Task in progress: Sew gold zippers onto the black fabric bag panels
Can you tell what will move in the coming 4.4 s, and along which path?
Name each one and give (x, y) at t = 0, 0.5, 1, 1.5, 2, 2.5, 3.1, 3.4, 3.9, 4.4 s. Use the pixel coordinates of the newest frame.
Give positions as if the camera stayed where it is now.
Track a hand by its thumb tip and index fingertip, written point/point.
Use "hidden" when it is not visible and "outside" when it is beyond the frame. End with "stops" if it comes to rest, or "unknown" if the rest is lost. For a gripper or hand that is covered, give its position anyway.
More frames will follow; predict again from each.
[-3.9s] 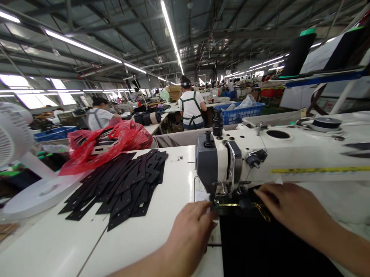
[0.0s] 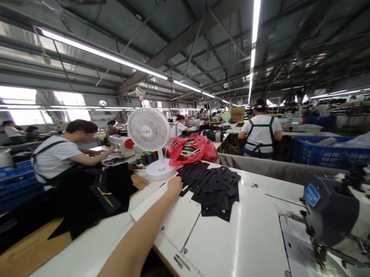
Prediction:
black slotted zipper trim strip: (185, 187) (239, 213) outside outside outside outside outside stops
left hand: (186, 180)/(183, 176) (208, 233)/(222, 225) outside outside outside outside outside outside outside outside

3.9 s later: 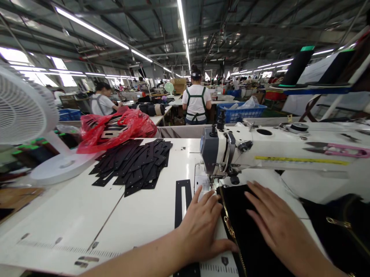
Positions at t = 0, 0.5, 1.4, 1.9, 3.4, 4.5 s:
black fabric panel with gold zipper: (246, 229) (251, 226) (254, 218) (254, 216) (251, 217) (249, 209)
black slotted zipper trim strip: (184, 215) (184, 215) (184, 215) (183, 222) (218, 212) (218, 208)
left hand: (244, 253)/(227, 209) (240, 252)/(223, 191) (231, 254)/(226, 250) (186, 276)/(194, 201) (213, 214)/(212, 212) (212, 207)/(216, 205)
right hand: (253, 213)/(245, 195) (258, 205)/(272, 215) (228, 210)/(222, 191) (230, 209)/(222, 193) (228, 222)/(213, 199) (230, 222)/(218, 200)

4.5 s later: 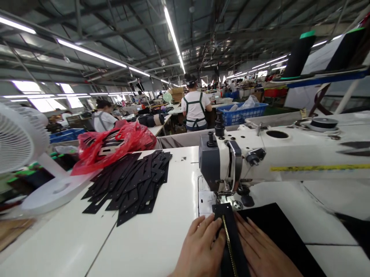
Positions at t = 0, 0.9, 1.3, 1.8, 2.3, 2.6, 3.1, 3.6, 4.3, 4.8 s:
black fabric panel with gold zipper: (272, 239) (266, 215) (265, 213) (267, 215) (270, 214) (271, 216) (272, 218) (269, 213) (267, 208) (267, 210)
black slotted zipper trim strip: (230, 242) (226, 217) (225, 214) (228, 217) (229, 220) (230, 226) (231, 231) (228, 219) stops
left hand: (222, 236)/(228, 232) (224, 218)/(227, 211) (221, 214)/(227, 214) (221, 215)/(228, 215) (227, 216)/(229, 214) (225, 211)/(227, 212) (226, 225)/(229, 224) (225, 209)/(226, 211) (221, 218)/(224, 216) (223, 215)/(226, 216)
right hand: (248, 255)/(228, 226) (240, 231)/(223, 207) (239, 232)/(225, 209) (238, 233)/(223, 214) (243, 231)/(226, 207) (240, 221)/(223, 201) (247, 235)/(226, 212) (237, 214)/(220, 198) (235, 212)/(229, 216) (232, 209)/(223, 209)

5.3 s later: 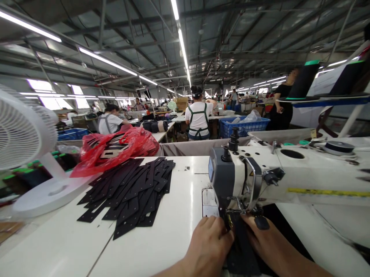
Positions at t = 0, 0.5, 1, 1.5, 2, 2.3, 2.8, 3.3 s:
black fabric panel with gold zipper: (280, 231) (279, 234) (282, 241) (278, 232) (273, 223) (273, 220) stops
black slotted zipper trim strip: (239, 239) (239, 240) (238, 241) (238, 235) (236, 225) (233, 221) stops
left hand: (231, 239)/(231, 235) (231, 240)/(233, 242) (237, 262)/(240, 255) (235, 247)/(235, 245) (228, 233)/(227, 235) (226, 228)/(224, 233) (225, 226)/(226, 229) (223, 227)/(225, 228)

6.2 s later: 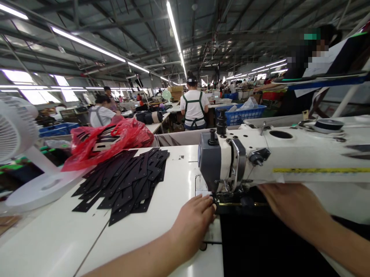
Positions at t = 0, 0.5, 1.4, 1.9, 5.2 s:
black fabric panel with gold zipper: (266, 242) (272, 239) (279, 226) (271, 226) (260, 218)
black slotted zipper trim strip: (243, 206) (260, 204) (263, 202) (258, 197) (226, 218)
left hand: (213, 215)/(218, 208) (211, 203)/(215, 207) (221, 211)/(220, 209) (218, 208)/(219, 209) (225, 248)/(224, 240)

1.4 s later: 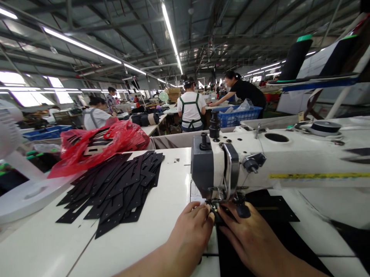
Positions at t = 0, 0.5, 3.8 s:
black fabric panel with gold zipper: (277, 235) (270, 235) (257, 226)
black slotted zipper trim strip: (260, 209) (255, 203) (222, 226)
left hand: (216, 219)/(216, 217) (214, 215)/(215, 216) (221, 262)/(220, 251)
right hand: (227, 223)/(215, 210) (226, 217)/(214, 204) (260, 187)/(246, 190)

